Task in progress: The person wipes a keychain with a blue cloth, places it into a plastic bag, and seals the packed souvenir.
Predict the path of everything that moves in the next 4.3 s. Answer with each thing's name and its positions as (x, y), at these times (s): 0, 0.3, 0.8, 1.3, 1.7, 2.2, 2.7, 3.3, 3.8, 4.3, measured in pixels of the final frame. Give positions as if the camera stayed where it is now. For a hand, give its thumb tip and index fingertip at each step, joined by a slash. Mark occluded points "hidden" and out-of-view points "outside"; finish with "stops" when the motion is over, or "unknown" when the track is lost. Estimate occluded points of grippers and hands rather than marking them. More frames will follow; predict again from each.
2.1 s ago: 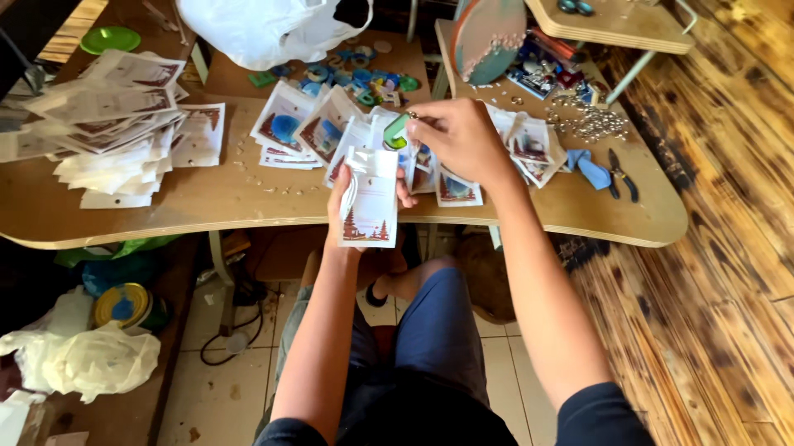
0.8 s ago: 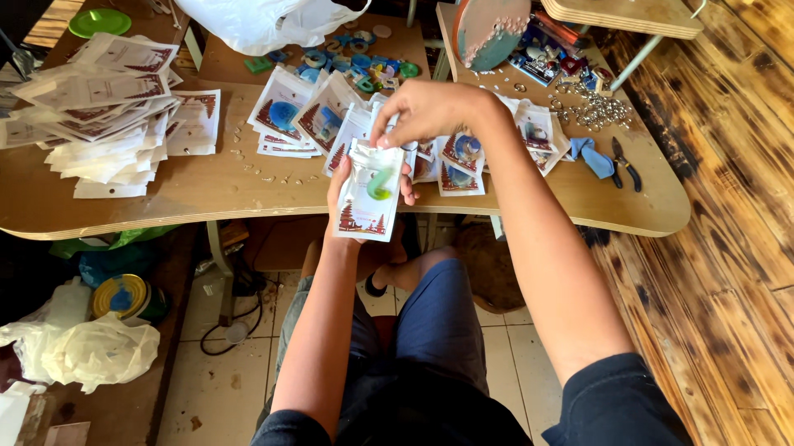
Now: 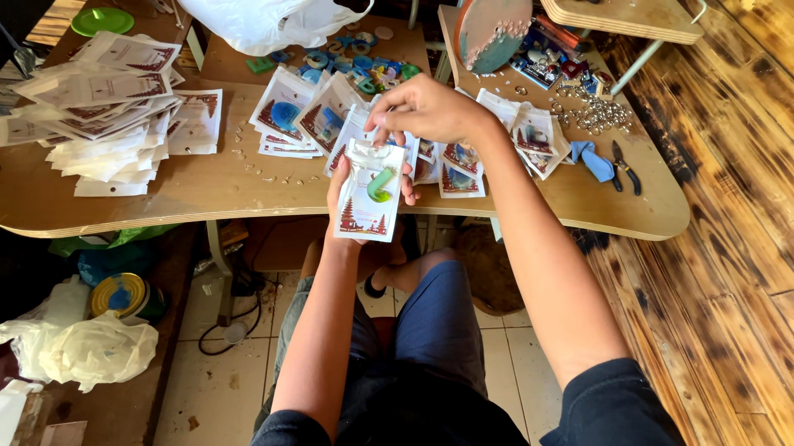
green letter keychain: (380, 185) (378, 187) (380, 184) (379, 190) (377, 192) (373, 198) (370, 206) (373, 208) (382, 200) (385, 196)
left hand: (348, 156)/(397, 151) (345, 155)/(401, 149) (343, 155)/(398, 153) (349, 153)/(400, 153) (349, 151)/(399, 150) (348, 153)/(398, 150) (345, 153)/(396, 150) (348, 156)/(398, 165) (351, 156)/(401, 173) (356, 154)/(410, 164)
right hand: (375, 120)/(369, 135) (376, 129)/(356, 131) (384, 132)/(381, 139) (375, 143)/(381, 169) (373, 150)/(379, 176) (356, 151)/(370, 175) (362, 151)/(374, 184) (359, 164)/(371, 193) (367, 168)/(396, 190) (385, 151)/(384, 161)

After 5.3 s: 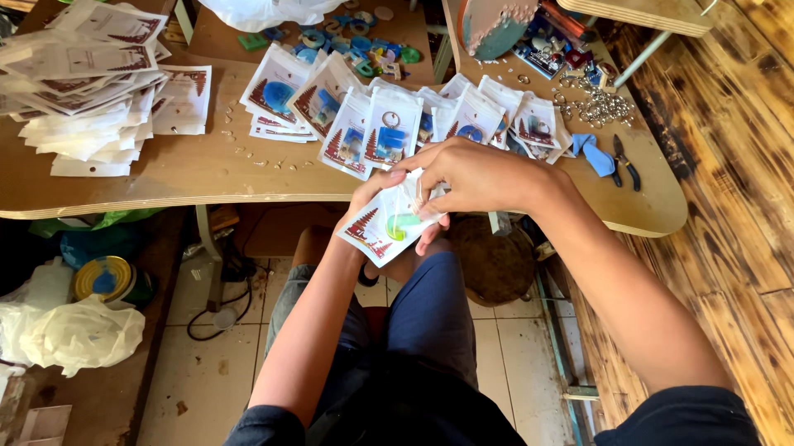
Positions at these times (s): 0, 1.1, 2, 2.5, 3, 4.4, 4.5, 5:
green letter keychain: (403, 224) (422, 166) (409, 147) (393, 160) (391, 174) (379, 199) (378, 200) (376, 170)
white printed plastic pouch: (391, 219) (389, 206) (389, 179) (381, 178) (380, 180) (379, 179) (378, 180) (370, 152)
left hand: (400, 165)/(435, 203) (385, 155)/(449, 199) (383, 136)/(427, 147) (375, 131)/(414, 141) (373, 131)/(418, 145) (361, 125)/(415, 138) (360, 124)/(415, 140) (349, 114)/(376, 107)
right hand: (425, 221)/(424, 214) (439, 145)/(433, 144) (420, 138)/(410, 127) (403, 146)/(398, 140) (396, 134)/(400, 159) (362, 119)/(352, 121) (362, 118)/(352, 122) (418, 103)/(408, 88)

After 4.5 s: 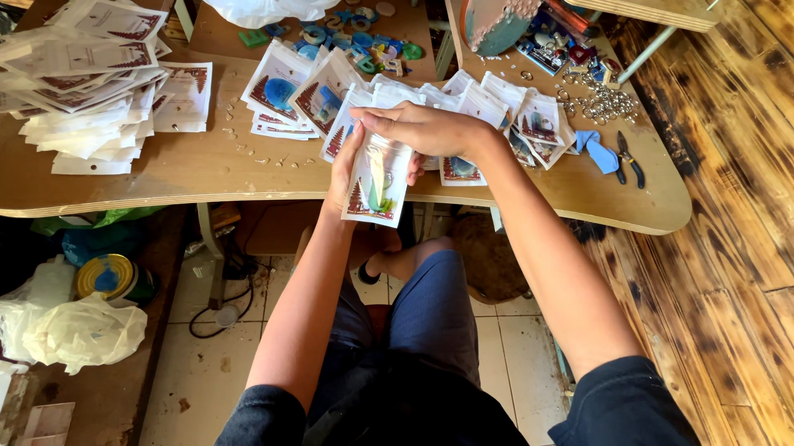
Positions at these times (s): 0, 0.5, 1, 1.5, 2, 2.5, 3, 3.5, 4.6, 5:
green letter keychain: (378, 197) (376, 167) (376, 167) (384, 169) (361, 162) (442, 100) (571, 104) (550, 107) stops
white printed plastic pouch: (378, 177) (370, 148) (373, 144) (384, 152) (355, 140) (443, 87) (571, 98) (546, 111) stops
left hand: (360, 120)/(416, 136) (349, 110)/(376, 103) (362, 109)/(358, 126) (357, 106)/(365, 138) (316, 91)/(336, 134) (379, 282)/(383, 297) (397, 311)/(392, 317) stops
right hand: (362, 114)/(352, 118) (419, 99)/(409, 84) (390, 129)/(390, 133) (408, 113)/(395, 132) (382, 177)/(379, 178) (456, 115)/(452, 121) (579, 116)/(575, 117) (560, 120)/(557, 126) (578, 150)/(569, 155) (577, 158)/(560, 167)

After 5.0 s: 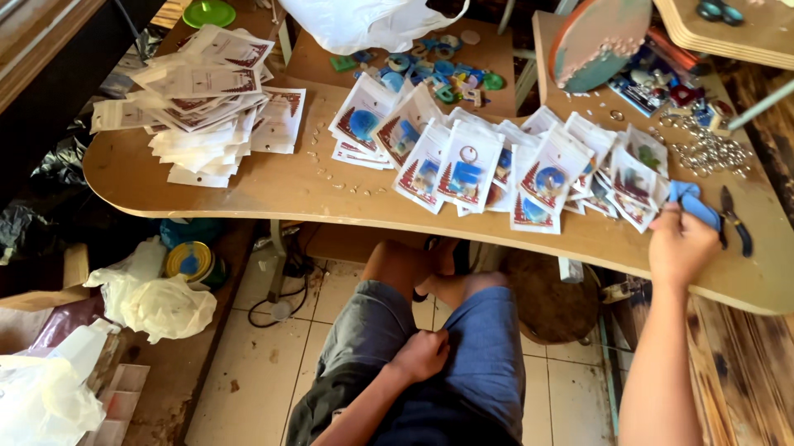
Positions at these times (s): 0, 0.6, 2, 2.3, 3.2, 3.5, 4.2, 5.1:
white printed plastic pouch: hidden hidden outside (460, 147) (452, 225) (443, 191) (435, 189) (436, 192)
left hand: (448, 346)/(440, 349) (283, 92)/(294, 100) outside (423, 173)/(438, 174) (443, 191)/(510, 209) (432, 163)/(485, 164) (408, 149)/(480, 165) (412, 152)/(478, 162)
right hand: (674, 210)/(651, 217) (678, 215)/(653, 230) (695, 217)/(667, 227) (559, 240)/(541, 247) (473, 247)/(458, 248) (452, 338)/(441, 343) (457, 333)/(448, 333) (455, 336)/(446, 337)

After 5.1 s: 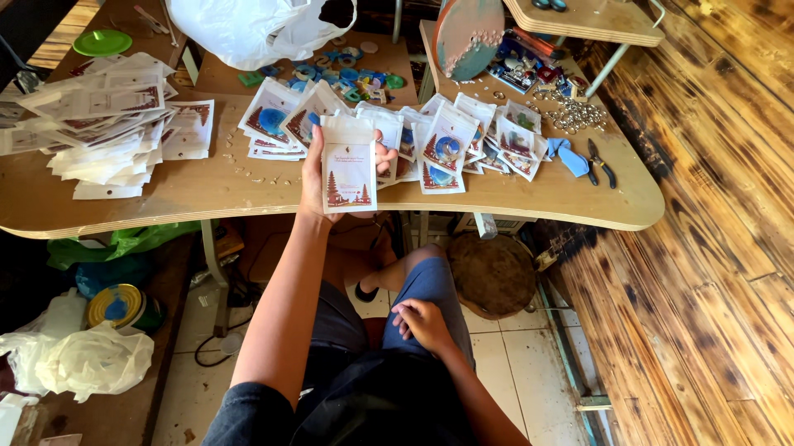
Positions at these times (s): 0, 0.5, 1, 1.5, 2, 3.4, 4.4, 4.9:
white printed plastic pouch: (349, 165) (349, 165) (361, 187) (363, 184) (360, 192) (395, 120) stops
left hand: (314, 123)/(378, 130) (318, 123)/(376, 131) (342, 141)/(373, 147) (353, 139)/(387, 147) (354, 144)/(387, 158) (368, 233)/(393, 232) (397, 311)/(399, 319) unknown
right hand: (400, 307)/(392, 312) (400, 305)/(392, 308) (370, 161)/(365, 133) (367, 161)/(363, 150) (361, 166)/(366, 169) (405, 168)/(403, 171) (521, 115)/(514, 125) (550, 93)/(540, 87)

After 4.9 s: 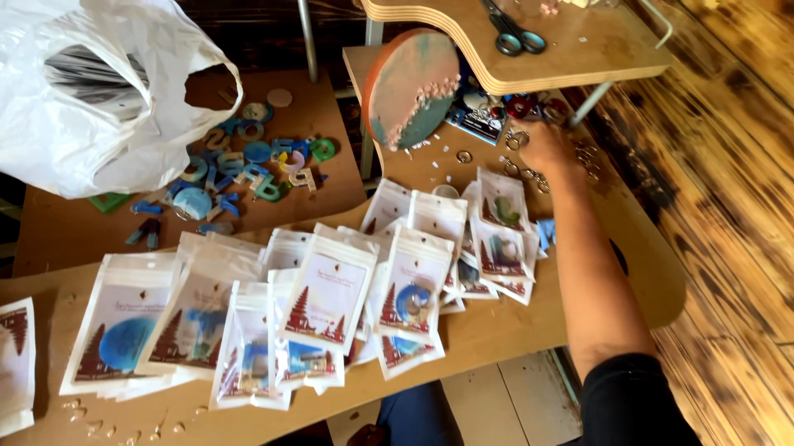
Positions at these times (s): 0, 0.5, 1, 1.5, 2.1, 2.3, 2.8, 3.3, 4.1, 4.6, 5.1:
blue cloth: (546, 234) (546, 234) (546, 234) (581, 236) (368, 430) (313, 406) outside (362, 429) (351, 440) (383, 409) (331, 361)
small blue keychain: hidden (532, 120) (579, 208) (618, 237) outside (409, 440) (396, 436) outside outside (297, 408) (294, 383)
right hand: (525, 140)/(510, 127) (527, 124)/(531, 115) (553, 220)/(571, 216) (597, 239)/(592, 249) outside outside/(387, 425) outside/(400, 426) outside/(369, 439) outside outside/(389, 426) (294, 411)/(304, 390)

